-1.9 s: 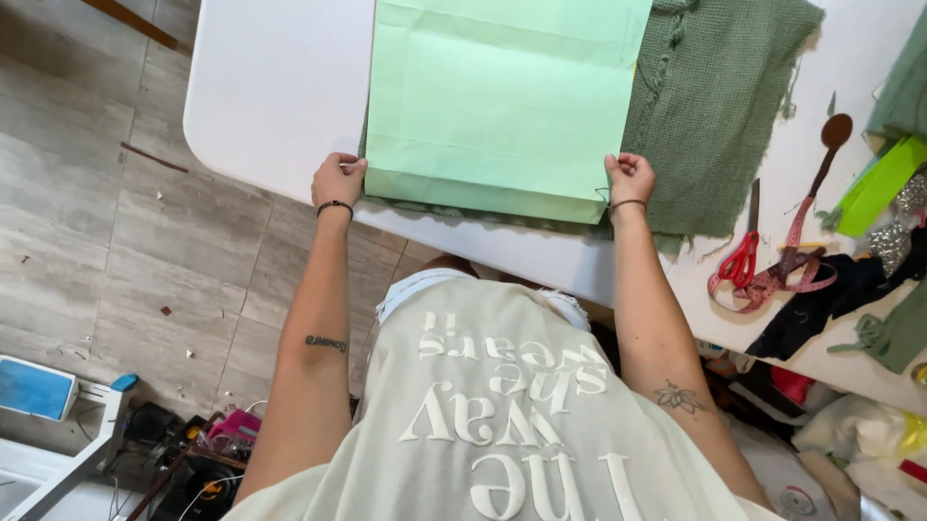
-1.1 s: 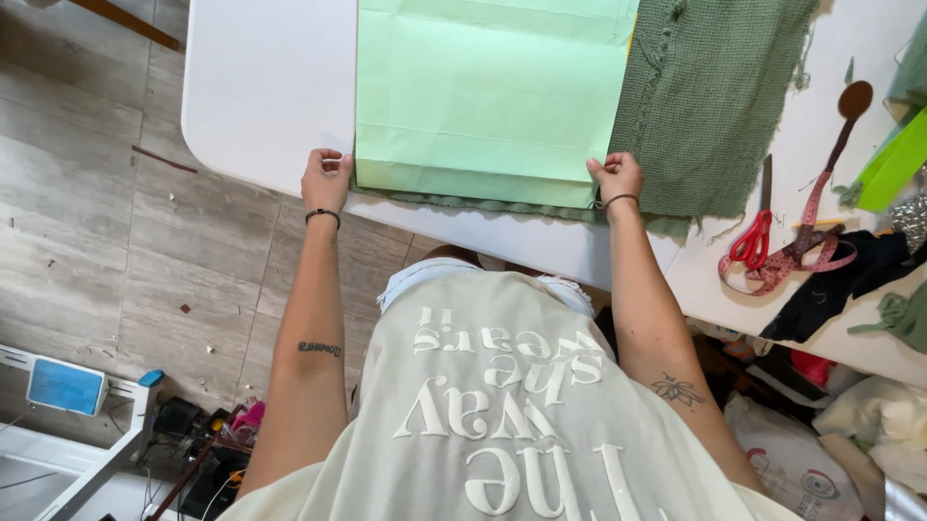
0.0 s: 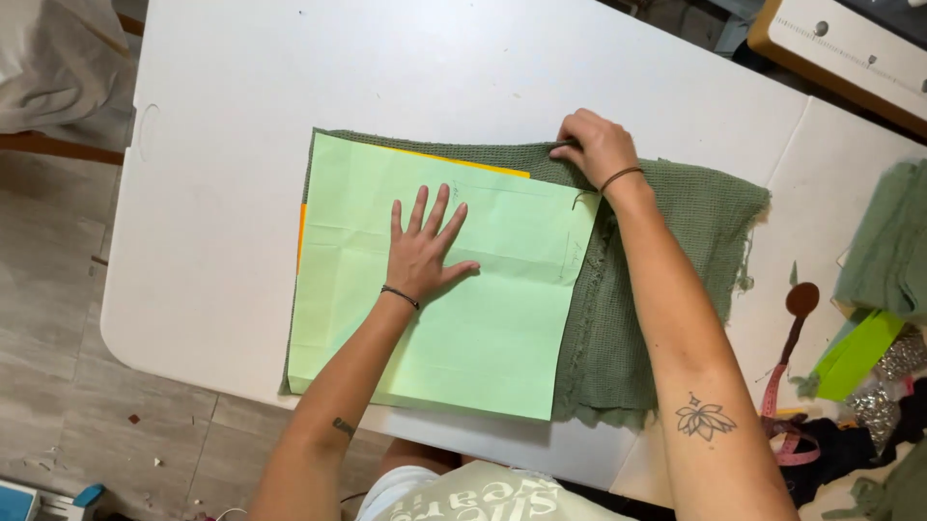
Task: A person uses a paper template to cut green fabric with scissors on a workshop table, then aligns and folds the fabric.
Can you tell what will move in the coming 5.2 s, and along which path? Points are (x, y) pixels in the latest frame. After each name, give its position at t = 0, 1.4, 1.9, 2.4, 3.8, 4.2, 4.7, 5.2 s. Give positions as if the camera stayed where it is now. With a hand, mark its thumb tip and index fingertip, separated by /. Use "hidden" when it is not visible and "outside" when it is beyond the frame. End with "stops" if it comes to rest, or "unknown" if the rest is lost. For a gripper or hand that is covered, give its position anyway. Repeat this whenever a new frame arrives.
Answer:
light green paper template: (437, 282) (682, 302) stops
long green waffle-knit fabric: (608, 289) (601, 271) (593, 284) (586, 310) (466, 251) stops
left hand: (483, 268)/(467, 205) (286, 244)/(274, 242) (289, 340)/(284, 331) (296, 348)/(295, 346) (352, 279)/(337, 257) (395, 172)/(350, 126) (402, 141)/(355, 87) (358, 288)/(312, 251)
right hand: (551, 155)/(560, 143) (566, 360)/(577, 356) (559, 362)/(573, 360) (549, 365)/(571, 364) (604, 322)/(621, 315) (492, 197)/(532, 165) (519, 160)/(569, 134) (516, 187)/(570, 164)

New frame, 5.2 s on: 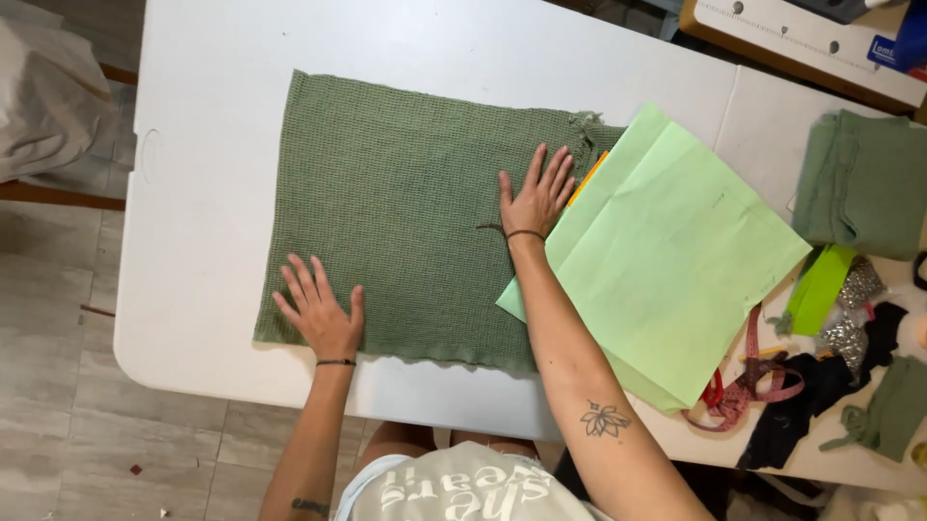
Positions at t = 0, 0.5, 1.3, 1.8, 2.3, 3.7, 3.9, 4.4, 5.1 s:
light green paper template: (658, 258) (658, 258) (658, 258) (658, 258) (668, 241) (427, 223) (421, 224) (415, 214) (405, 226)
long green waffle-knit fabric: (456, 232) (456, 232) (456, 232) (456, 232) (446, 218) (560, 252) stops
left hand: (364, 285)/(316, 256) (374, 313)/(323, 286) (356, 122)/(322, 77) (306, 218)/(272, 199) (285, 306)/(281, 306) (271, 317)/(275, 316) (268, 317)/(274, 315) (256, 319)/(267, 318) (275, 318)/(270, 316)
right hand: (499, 175)/(546, 147) (461, 274)/(508, 246) (465, 311)/(498, 278) (482, 318)/(509, 291) (632, 335)/(605, 338) (425, 323)/(426, 323) (423, 322)/(426, 322) (416, 315)/(417, 317) (498, 339)/(491, 355)

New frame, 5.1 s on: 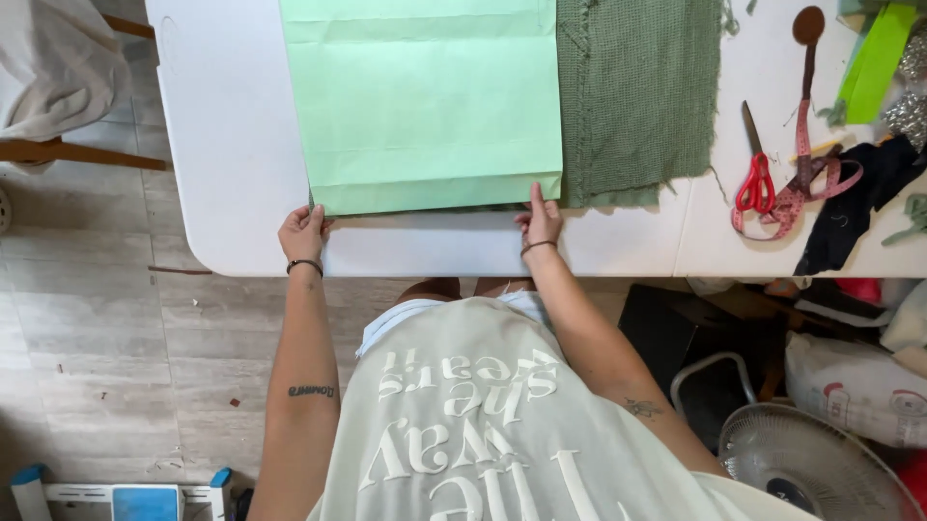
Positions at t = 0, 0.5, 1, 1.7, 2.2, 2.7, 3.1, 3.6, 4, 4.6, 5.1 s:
light green paper template: (424, 72) (420, 73) (426, 68) (428, 49) (428, 49) (428, 49) (428, 49) (428, 49) (428, 49) (573, 27) (777, 22)
long green waffle-knit fabric: (587, 80) (587, 80) (587, 80) (587, 80) (583, 51) (586, 55) (586, 55) (586, 55) (586, 55) (586, 55) (481, 71)
left hand: (320, 204)/(315, 206) (315, 206)/(308, 211) (319, 211)/(296, 203) (487, 124)/(461, 70) (489, 124)/(462, 71) (489, 125)/(463, 71) (488, 126)/(460, 72) (489, 128)/(461, 73) (402, 148)/(369, 127) (383, 185)/(361, 172) (560, 195)/(556, 185)
right hand: (534, 182)/(529, 203) (523, 192)/(526, 210) (527, 190)/(529, 208) (582, 159)/(612, 131) (704, 93)/(713, 81) (606, 181)/(633, 147) (703, 183)/(726, 165) (744, 197)/(763, 185) (686, 162)/(690, 150) (677, 129)/(682, 120) (860, 127)/(893, 118)

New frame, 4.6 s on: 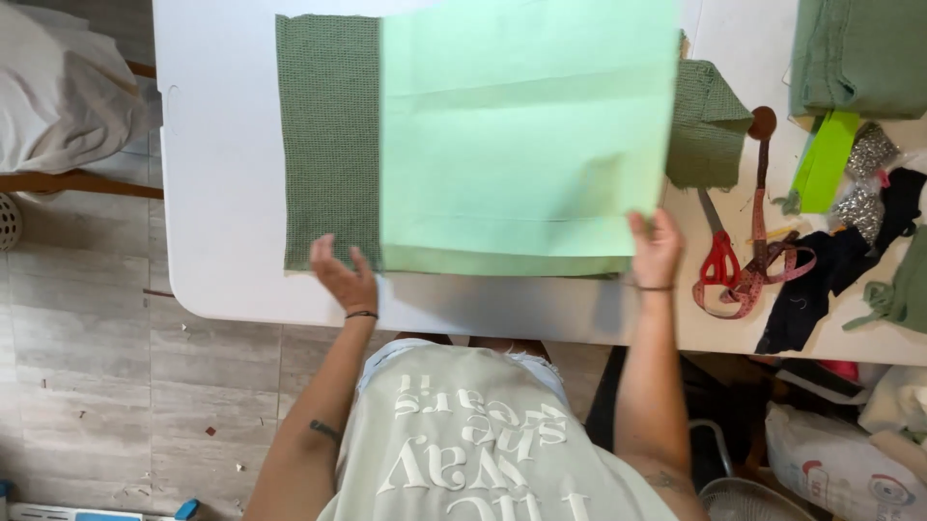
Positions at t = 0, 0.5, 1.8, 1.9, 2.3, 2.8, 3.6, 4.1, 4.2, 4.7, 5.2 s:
light green paper template: (524, 130) (724, 125) (674, 121) stops
long green waffle-knit fabric: (348, 145) (454, 148) (365, 154) (361, 157) (366, 169) (403, 168) (455, 170) (456, 165) (456, 158) (434, 174) (438, 173)
left hand: (356, 247)/(336, 234) (530, 261)/(525, 252) (64, 263)/(75, 265) (75, 270)/(92, 267) (35, 270)/(53, 272) (412, 260)/(417, 255) (300, 289)/(276, 254) (330, 293)/(296, 247) (329, 291)/(295, 246) (249, 267)/(245, 252) (290, 128)/(276, 127)
right hand: (629, 215)/(634, 208) (810, 219)/(840, 214) (480, 246)/(513, 215) (491, 247)/(528, 215) (517, 255)/(550, 212) (464, 198)/(437, 203) (479, 162)/(491, 157) (505, 204)/(524, 208) (489, 226)/(512, 225) (442, 254)/(461, 249) (547, 234)/(569, 219)

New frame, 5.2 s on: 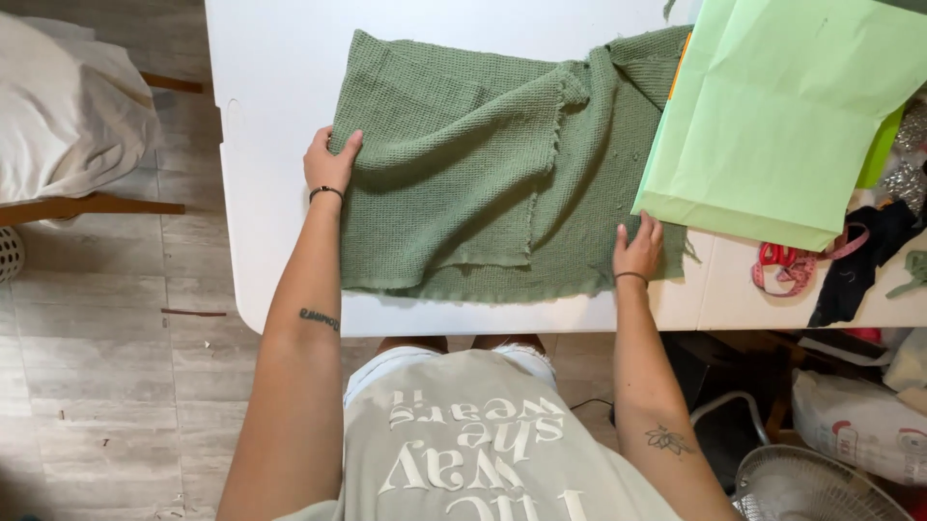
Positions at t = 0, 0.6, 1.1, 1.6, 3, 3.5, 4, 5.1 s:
long green waffle-knit fabric: (500, 171) (483, 181) (491, 187) (498, 186) (507, 189) (502, 184) (516, 188) (501, 189)
left hand: (357, 135)/(339, 135) (395, 165)/(351, 133) (359, 124)/(356, 113) (331, 87)/(327, 88) (362, 293)/(362, 295) (392, 296)/(373, 284) (365, 88)/(368, 71) (351, 98)/(325, 90)
right hand: (617, 226)/(640, 209) (581, 173)/(604, 148) (522, 193)/(537, 189) (574, 247)/(581, 248) (572, 282)/(589, 282) (572, 269)/(598, 259) (538, 94)/(550, 118) (594, 74)/(603, 62)

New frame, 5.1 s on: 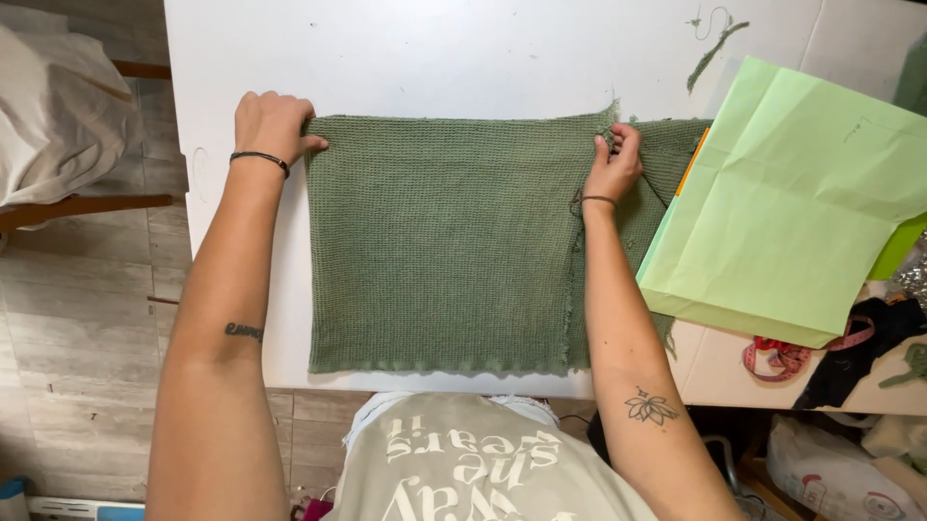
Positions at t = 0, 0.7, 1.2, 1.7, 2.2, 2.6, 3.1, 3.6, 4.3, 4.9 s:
light green paper template: (789, 203) (789, 203) (789, 203) (789, 203) (784, 188) (788, 215) (711, 255) (457, 206) (435, 221) (443, 204)
left hand: (328, 142)/(299, 134) (410, 218)/(370, 179) (385, 285)/(349, 244) (392, 314)/(350, 280) (518, 392)/(522, 359) (534, 387)/(539, 359) (346, 326)/(330, 304) (291, 295)/(300, 284) (296, 288)/(292, 281) (295, 293)/(284, 292)
right hand: (601, 138)/(613, 129) (519, 222)/(564, 192) (522, 304)/(565, 279) (520, 333)/(554, 304) (745, 304)/(710, 300) (766, 319)/(758, 323) (687, 364)/(702, 343) (421, 322)/(421, 316) (464, 349)/(458, 359) (515, 321)/(527, 327)

